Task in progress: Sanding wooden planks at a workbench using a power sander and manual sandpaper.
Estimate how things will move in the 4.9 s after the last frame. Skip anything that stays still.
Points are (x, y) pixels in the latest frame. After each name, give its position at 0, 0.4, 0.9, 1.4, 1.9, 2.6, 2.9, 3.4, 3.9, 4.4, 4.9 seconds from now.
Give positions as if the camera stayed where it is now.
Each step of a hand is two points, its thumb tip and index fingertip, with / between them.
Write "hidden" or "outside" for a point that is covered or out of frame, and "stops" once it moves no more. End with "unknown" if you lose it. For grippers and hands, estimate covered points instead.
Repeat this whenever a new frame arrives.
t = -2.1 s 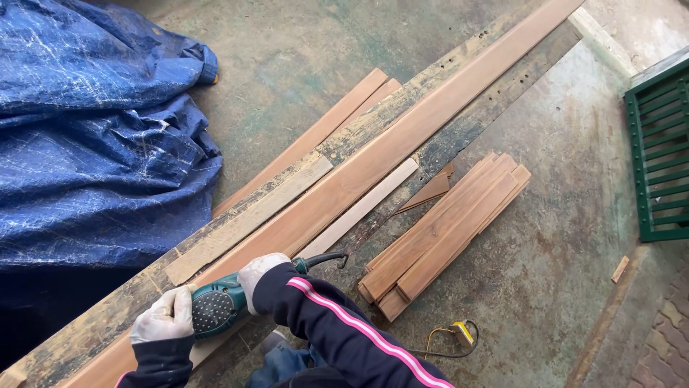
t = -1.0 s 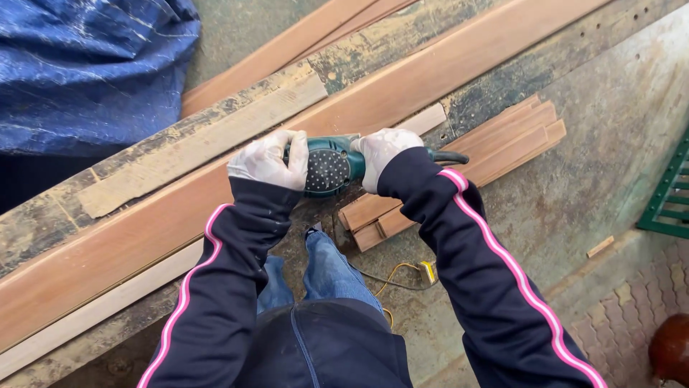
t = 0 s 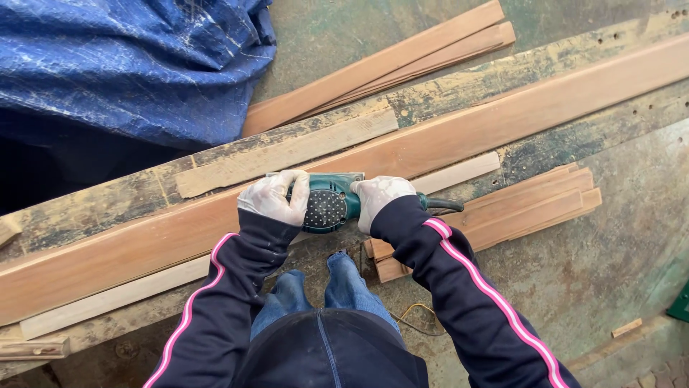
teal power sander: (324, 204) (247, 231) (195, 258) (181, 266) (157, 269) (96, 286) (80, 296) (153, 271) (258, 213) (395, 182) (394, 182)
left hand: (304, 175)/(302, 176) (218, 202)/(221, 203) (162, 235)/(166, 233) (145, 244)/(152, 241) (118, 248)/(126, 248) (45, 268)/(62, 267) (31, 277)/(46, 274) (102, 254)/(115, 254) (223, 198)/(222, 208) (361, 157)/(359, 172) (372, 158)/(360, 174)
right hand: (368, 213)/(357, 193) (294, 236)/(288, 220) (245, 257)/(240, 242) (230, 263)/(228, 250) (201, 271)/(200, 251) (144, 283)/(142, 266) (134, 288)/(130, 272) (197, 267)/(192, 248) (291, 222)/(291, 203) (419, 197)/(411, 168) (415, 194)/(413, 171)

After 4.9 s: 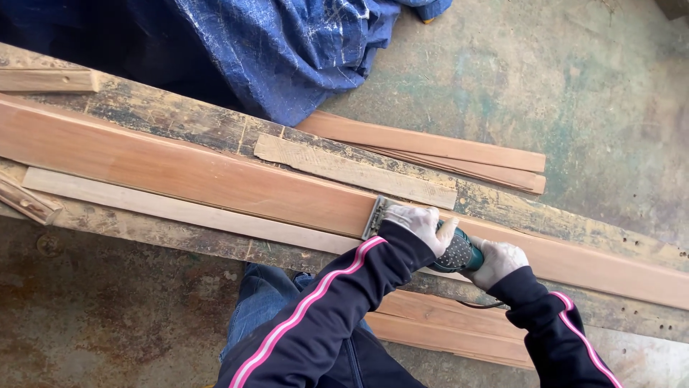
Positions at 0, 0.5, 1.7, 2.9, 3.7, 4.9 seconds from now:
teal power sander: (452, 250) (425, 234) (336, 213) (224, 191) (174, 181) (401, 238)
left hand: (458, 224)/(432, 226) (425, 206)/(406, 209) (324, 182)/(311, 187) (197, 150)/(195, 161) (147, 137)/(153, 148) (390, 203)/(375, 208)
right hand: (457, 269)/(465, 249) (435, 255)/(439, 235) (349, 235)/(358, 214) (246, 214)/(258, 191) (203, 205)/(217, 176) (413, 255)/(427, 237)

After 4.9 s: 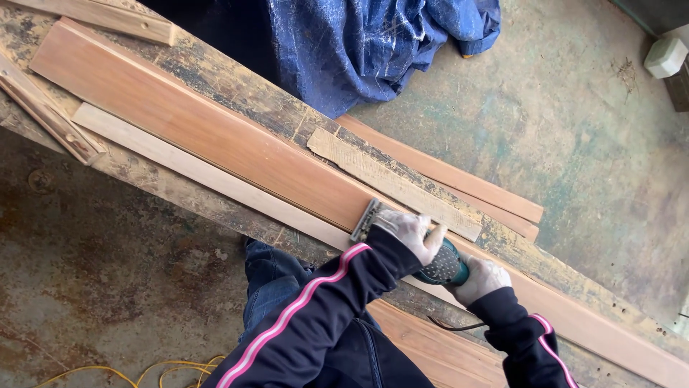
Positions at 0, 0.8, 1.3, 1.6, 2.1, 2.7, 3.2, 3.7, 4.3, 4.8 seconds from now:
teal power sander: (438, 262) (443, 253) (518, 279) (483, 254) (413, 216) (309, 170) (176, 106) (146, 99) (346, 194) (408, 236)
left hand: (445, 227)/(424, 229) (452, 220)/(435, 223) (530, 247)/(506, 250) (492, 220)/(471, 222) (409, 177)/(391, 181) (293, 120)/(285, 138) (147, 42)/(152, 69) (115, 36)/(124, 55) (338, 144)/(327, 157) (400, 193)/(393, 199)
right hand: (441, 280)/(456, 265) (443, 275)/(458, 261) (515, 300)/(525, 285) (484, 276)/(493, 259) (422, 241)/(431, 219) (326, 201)/(335, 174) (203, 141)/(218, 124) (176, 134)/(196, 115) (361, 224)/(371, 203) (413, 261)/(426, 247)

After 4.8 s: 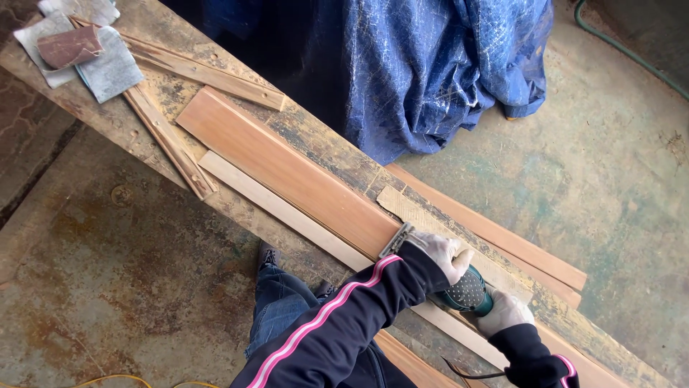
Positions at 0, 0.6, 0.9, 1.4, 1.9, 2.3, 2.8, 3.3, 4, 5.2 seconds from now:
teal power sander: (464, 288) (358, 226) (290, 175) (235, 112) (344, 181) (278, 133) (293, 143) (431, 252) (373, 209) (337, 209)
left hand: (468, 250)/(457, 253) (358, 183)/(348, 190) (285, 126)/(278, 138) (229, 61)/(228, 76) (342, 129)/(332, 142) (271, 78)/(268, 97) (288, 87)/(286, 102) (440, 203)/(424, 213) (372, 158)/(360, 169) (333, 157)/(324, 169)
right hand: (462, 312)/(475, 299) (362, 253)/(381, 240) (300, 201)/(319, 184) (252, 142)/(266, 130) (348, 212)/(365, 198) (292, 163)/(310, 148) (306, 174)/(320, 158) (427, 282)/(446, 274) (380, 240)/(397, 229) (345, 235)/(362, 219)

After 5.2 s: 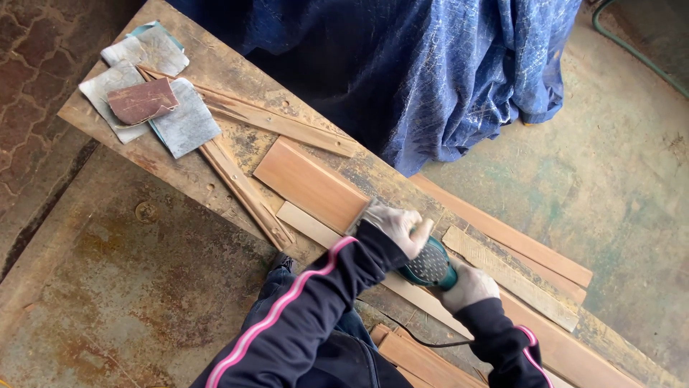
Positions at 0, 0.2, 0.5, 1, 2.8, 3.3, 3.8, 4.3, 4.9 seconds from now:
teal power sander: (424, 262) (463, 296) (446, 279) (341, 192) outside outside outside outside outside
left hand: (430, 219)/(415, 227) (472, 257)/(456, 257) (455, 242)/(438, 244) (338, 147)/(328, 159) outside outside outside outside outside
right hand: (427, 283)/(438, 264) (457, 316)/(473, 304) (444, 301)/(460, 289) (354, 218)/(367, 202) unknown

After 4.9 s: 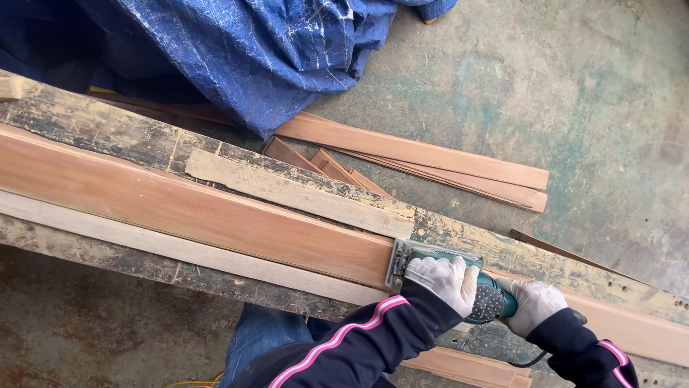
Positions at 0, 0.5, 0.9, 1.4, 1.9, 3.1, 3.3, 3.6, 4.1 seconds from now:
teal power sander: (475, 293) (447, 280) (418, 264) (392, 263) (477, 292) (420, 287) (426, 291) (452, 300) (584, 331)
left hand: (476, 270)/(457, 274) (443, 252)/(426, 259) (406, 233)/(394, 241) (386, 232)/(379, 235) (475, 263)/(461, 266) (411, 257)/(406, 255) (418, 261)/(413, 258) (449, 272)/(442, 270) (594, 308)/(573, 310)
right hand: (498, 314)/(487, 281) (470, 300)/(465, 274) (439, 283)/(434, 254) (420, 277)/(417, 258) (494, 311)/(492, 289) (444, 303)/(447, 285) (449, 308)/(452, 291) (480, 318)/(476, 300) (588, 343)/(589, 322)

